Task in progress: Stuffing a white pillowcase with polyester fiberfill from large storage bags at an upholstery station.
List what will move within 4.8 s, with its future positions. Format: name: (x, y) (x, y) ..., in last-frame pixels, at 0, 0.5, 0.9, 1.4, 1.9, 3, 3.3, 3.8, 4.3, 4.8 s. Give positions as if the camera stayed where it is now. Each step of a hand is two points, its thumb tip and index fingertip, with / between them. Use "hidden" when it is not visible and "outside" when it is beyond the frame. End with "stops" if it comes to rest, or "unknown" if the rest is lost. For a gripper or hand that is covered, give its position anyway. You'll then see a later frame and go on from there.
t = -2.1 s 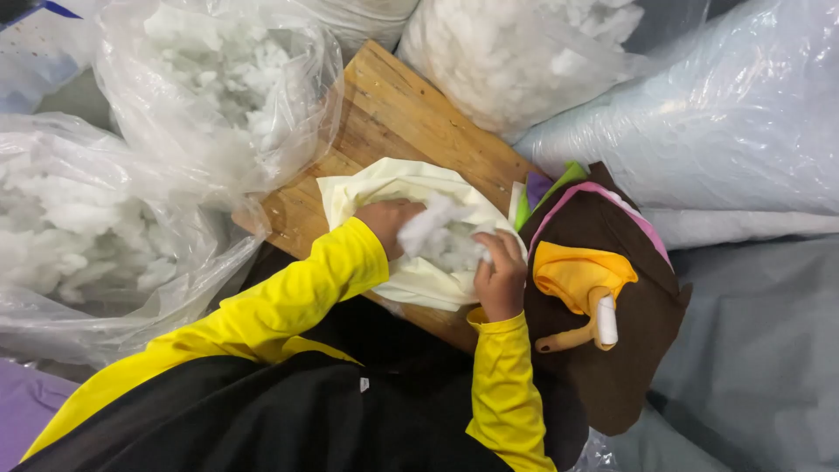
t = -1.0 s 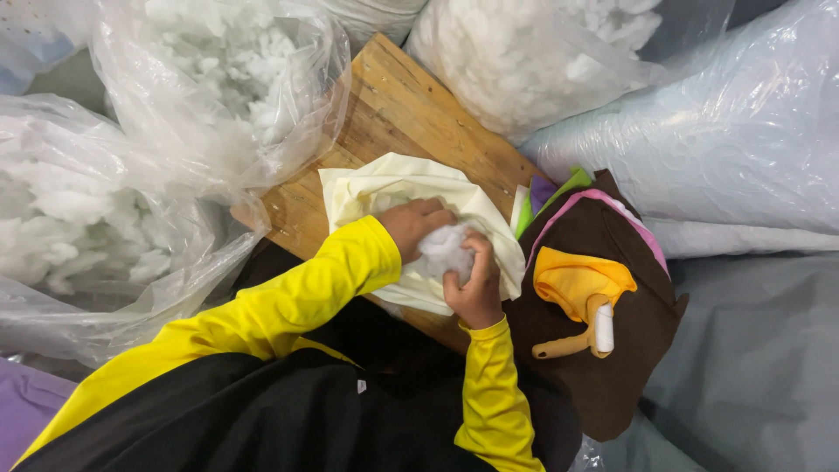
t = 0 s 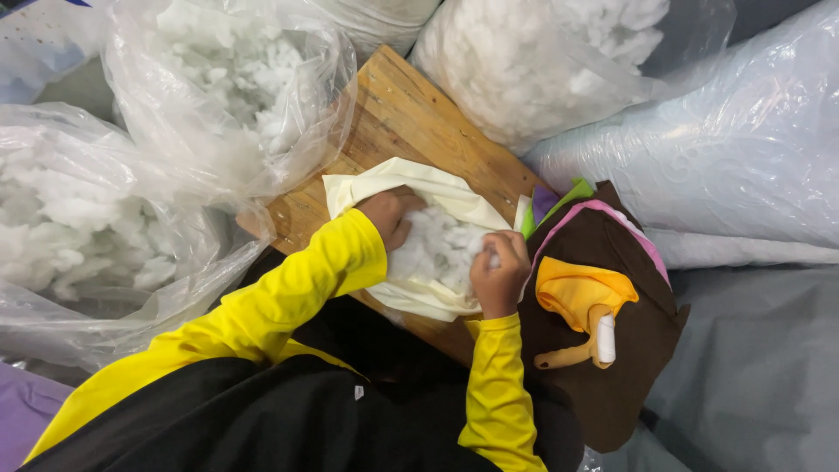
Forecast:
cream-white fabric pillowcase: (422, 239) (422, 239) (422, 239) (422, 239) (422, 239) (444, 213) (442, 216) (436, 218) (464, 212) (453, 224)
loose white fiberfill stuffing: (442, 246) (436, 248) (443, 231) (439, 240) (439, 240) (451, 211) (460, 217) (438, 208) (458, 191) (444, 207)
left hand: (410, 221)/(427, 206) (406, 254)/(445, 224) (424, 217)/(448, 197) (415, 210)/(423, 207) (423, 244)/(444, 205) (417, 212)/(435, 198) (437, 200)/(443, 201) (375, 164)/(366, 135) (375, 161)/(366, 130) (370, 178)/(376, 141)
right hand: (489, 249)/(483, 245) (454, 256)/(454, 234) (432, 252)/(467, 239) (479, 247)/(480, 244) (433, 263)/(449, 234) (488, 209)/(481, 183) (432, 247)/(433, 237) (533, 254)/(568, 252) (571, 265)/(566, 245) (539, 256)/(574, 251)

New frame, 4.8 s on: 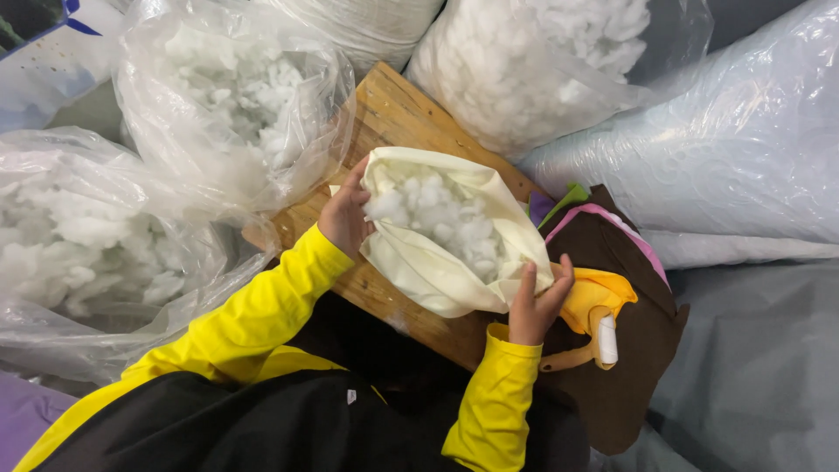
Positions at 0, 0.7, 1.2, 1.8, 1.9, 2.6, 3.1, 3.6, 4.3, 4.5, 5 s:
loose white fiberfill stuffing: (439, 218) (435, 218) (441, 221) (450, 228) (445, 220) (461, 224) (465, 232) (453, 228) stops
left hand: (366, 192)/(371, 156) (376, 200)/(365, 156) (414, 225)/(431, 198) (420, 237)/(449, 216) (421, 201)/(436, 184) (446, 221)/(461, 196) (449, 226)/(451, 210) (428, 243)/(429, 228) (413, 251)/(413, 248) (401, 250)/(402, 251) (375, 280)/(380, 268)
right hand: (533, 261)/(567, 255) (483, 232)/(477, 222) (461, 231)/(460, 212) (449, 264)/(457, 236) (472, 241)/(475, 227) (486, 235)/(483, 228) (493, 260)/(494, 243) (475, 231)/(485, 241) (486, 277)/(480, 291) (469, 291)/(458, 299) (458, 309)/(470, 311)

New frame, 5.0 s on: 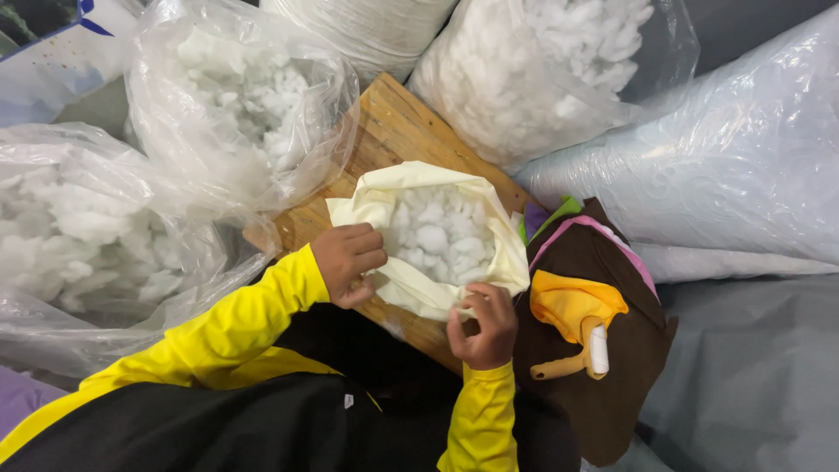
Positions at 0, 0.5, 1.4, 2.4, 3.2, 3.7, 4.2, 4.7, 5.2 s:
handful of white fiberfill: hidden hidden hidden (195, 243) (453, 203) (453, 211) (430, 187) (467, 230) (469, 237)
left hand: (373, 278)/(379, 266) (380, 183)/(383, 166) (143, 213)/(134, 198) (176, 261)/(189, 239) (467, 220)/(476, 195) (452, 202)/(443, 196) (426, 197)/(428, 173) (468, 254)/(476, 217) (450, 254)/(452, 210)
right hand: (454, 309)/(466, 312) (529, 278)/(543, 268) (380, 285)/(378, 281) (159, 304)/(181, 232) (460, 231)/(480, 213) (468, 245)/(510, 218) (490, 246)/(510, 230) (453, 249)/(461, 235) (466, 251)/(501, 207)

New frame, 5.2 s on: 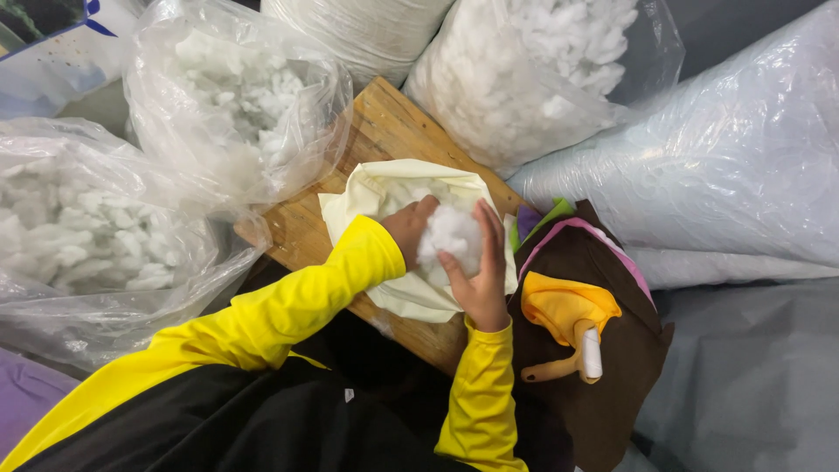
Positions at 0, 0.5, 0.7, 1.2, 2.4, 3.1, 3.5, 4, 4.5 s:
cream-white fabric pillowcase: (417, 240) (417, 240) (417, 240) (417, 240) (421, 244) (432, 235) (443, 263) (450, 215) (432, 211)
left hand: (434, 254)/(437, 211) (425, 244)/(445, 184) (439, 260)/(459, 201) (410, 225)/(433, 176) (347, 172)/(354, 185) (315, 136)/(363, 146) (310, 157)/(340, 143) (365, 103)/(415, 62) (347, 254)/(365, 237)
right hand: (443, 248)/(477, 204) (470, 247)/(491, 209) (443, 247)/(447, 222) (506, 237)/(515, 231) (508, 269)/(506, 267) (569, 306)/(553, 282) (628, 366)/(561, 311) (624, 307)/(639, 291) (485, 321)/(484, 296)

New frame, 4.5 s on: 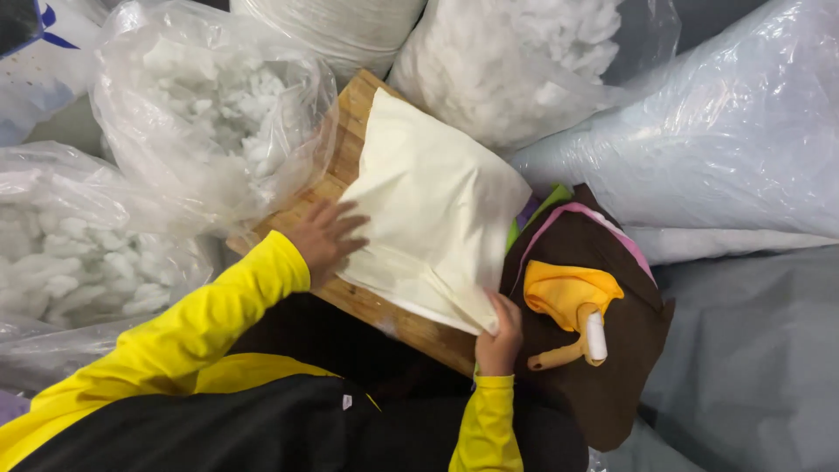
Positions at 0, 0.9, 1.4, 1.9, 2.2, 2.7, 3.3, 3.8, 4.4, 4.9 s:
cream-white fabric pillowcase: (430, 210) (429, 213) (431, 206) (424, 215) (424, 215) (424, 215) (424, 215) (424, 215) (424, 222) (572, 235)
left hand: (348, 261)/(364, 243) (401, 273)/(406, 251) (400, 278)/(407, 246) (426, 256)/(422, 248) (451, 188)/(460, 148) (430, 191)/(427, 151) (459, 181)/(468, 158) (421, 187)/(421, 154) (410, 292)/(405, 248) (409, 261)/(426, 239)
right hand: (492, 318)/(489, 293) (412, 171)/(432, 140) (376, 160)/(391, 130) (424, 180)/(433, 164) (465, 187)/(483, 169) (474, 198)/(490, 181) (464, 174)/(473, 155) (473, 211)/(482, 191) (418, 263)/(458, 258) (494, 265)/(506, 236)

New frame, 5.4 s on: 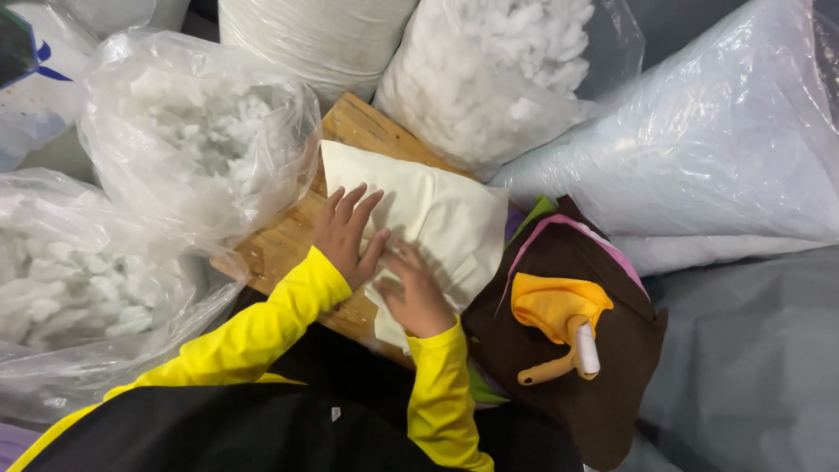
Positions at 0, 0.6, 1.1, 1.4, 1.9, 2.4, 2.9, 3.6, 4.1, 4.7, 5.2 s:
left hand: (386, 231)/(381, 195) (413, 213)/(427, 181) (418, 204)/(420, 169) (386, 199)/(396, 167) (417, 215)/(428, 189) (425, 198)/(429, 167) (400, 190)/(392, 157) (410, 189)/(400, 151) (389, 182)/(378, 148) (405, 228)/(409, 201) (335, 323)/(324, 319)
right hand: (376, 285)/(371, 248) (444, 197)/(458, 179) (445, 197)/(459, 177) (459, 212)/(464, 198) (430, 203)/(442, 184) (452, 194)/(467, 171) (462, 209)/(476, 198) (438, 202)/(454, 188) (468, 207)/(481, 195) (446, 237)/(454, 216) (397, 351)/(401, 350)

